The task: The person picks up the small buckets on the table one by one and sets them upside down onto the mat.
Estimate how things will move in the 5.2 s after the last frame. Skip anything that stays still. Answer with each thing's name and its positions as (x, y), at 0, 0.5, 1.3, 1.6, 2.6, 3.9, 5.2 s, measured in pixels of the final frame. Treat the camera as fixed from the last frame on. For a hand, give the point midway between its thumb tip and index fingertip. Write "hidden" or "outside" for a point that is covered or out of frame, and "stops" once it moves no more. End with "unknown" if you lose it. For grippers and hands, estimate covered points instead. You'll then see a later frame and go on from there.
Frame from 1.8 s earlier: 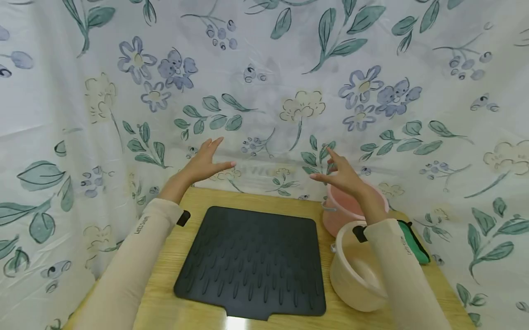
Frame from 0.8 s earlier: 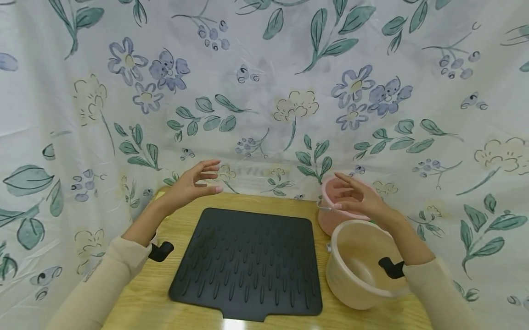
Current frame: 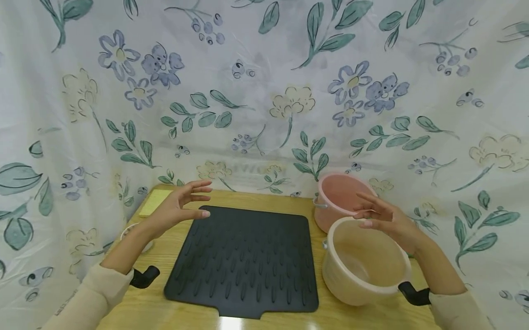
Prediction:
cream plastic bucket: (365, 261) (365, 261) (365, 261) (365, 261) (365, 261) (365, 257) (352, 251)
left hand: (204, 197) (199, 205) (192, 214) (190, 220) (188, 228) (194, 236) (207, 232)
right hand: (355, 207) (370, 217) (391, 230) (399, 235) (407, 250) (397, 256) (388, 253)

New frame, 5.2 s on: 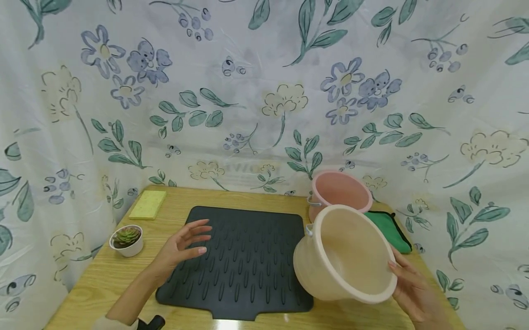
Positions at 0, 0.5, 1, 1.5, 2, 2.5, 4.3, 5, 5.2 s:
cream plastic bucket: (345, 255) (326, 247) (312, 242) (303, 242) (294, 244) (288, 246) (264, 249) (248, 243) (237, 239)
left hand: (199, 234) (209, 229) (214, 229) (228, 230) (234, 232) (235, 233) unknown
right hand: (382, 252) (364, 243) (350, 237) (342, 240) (334, 243) (329, 244) (308, 246) (307, 239) (313, 239)

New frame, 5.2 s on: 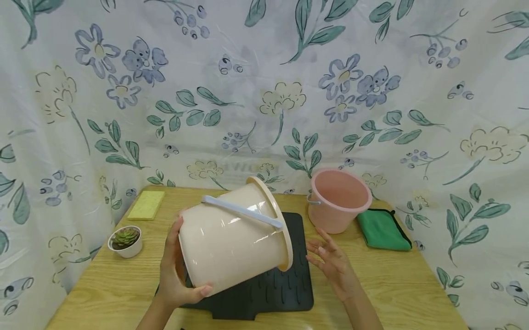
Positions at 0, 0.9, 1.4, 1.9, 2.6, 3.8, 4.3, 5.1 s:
cream plastic bucket: (236, 239) (204, 241) (187, 239) (184, 237) (190, 236) (196, 238) stops
left hand: (193, 248) (176, 257) (170, 253) (175, 249) (185, 241) (204, 223) (206, 220) (210, 216)
right hand: (312, 238) (328, 241) (335, 241) (340, 242) (345, 244) stops

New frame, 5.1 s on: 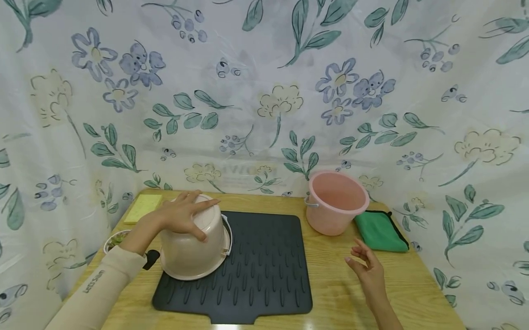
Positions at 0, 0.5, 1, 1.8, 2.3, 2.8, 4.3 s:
left hand: (208, 219) (207, 217) (203, 212) (201, 243) (211, 264) (211, 275) (215, 294)
right hand: (345, 246) (350, 237) (354, 233) (359, 223) (361, 219) (368, 205) (361, 188)

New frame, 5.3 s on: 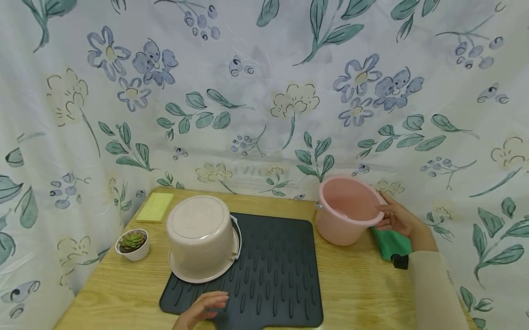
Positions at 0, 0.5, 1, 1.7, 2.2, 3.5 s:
left hand: (214, 308) (215, 307) (216, 310) (216, 307) (217, 308) (221, 270)
right hand: (373, 198) (371, 197) (371, 199) (367, 200) (372, 202) (382, 222)

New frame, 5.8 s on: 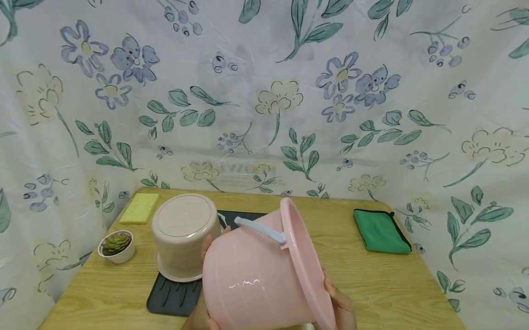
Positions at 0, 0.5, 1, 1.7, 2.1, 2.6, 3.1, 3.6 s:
pink plastic bucket: (267, 271) (271, 280) (270, 267) (273, 259) (275, 253) (275, 250) (270, 249) hidden
left hand: (208, 266) (216, 280) (222, 289) (252, 281) (264, 267) (272, 242) (275, 231) unknown

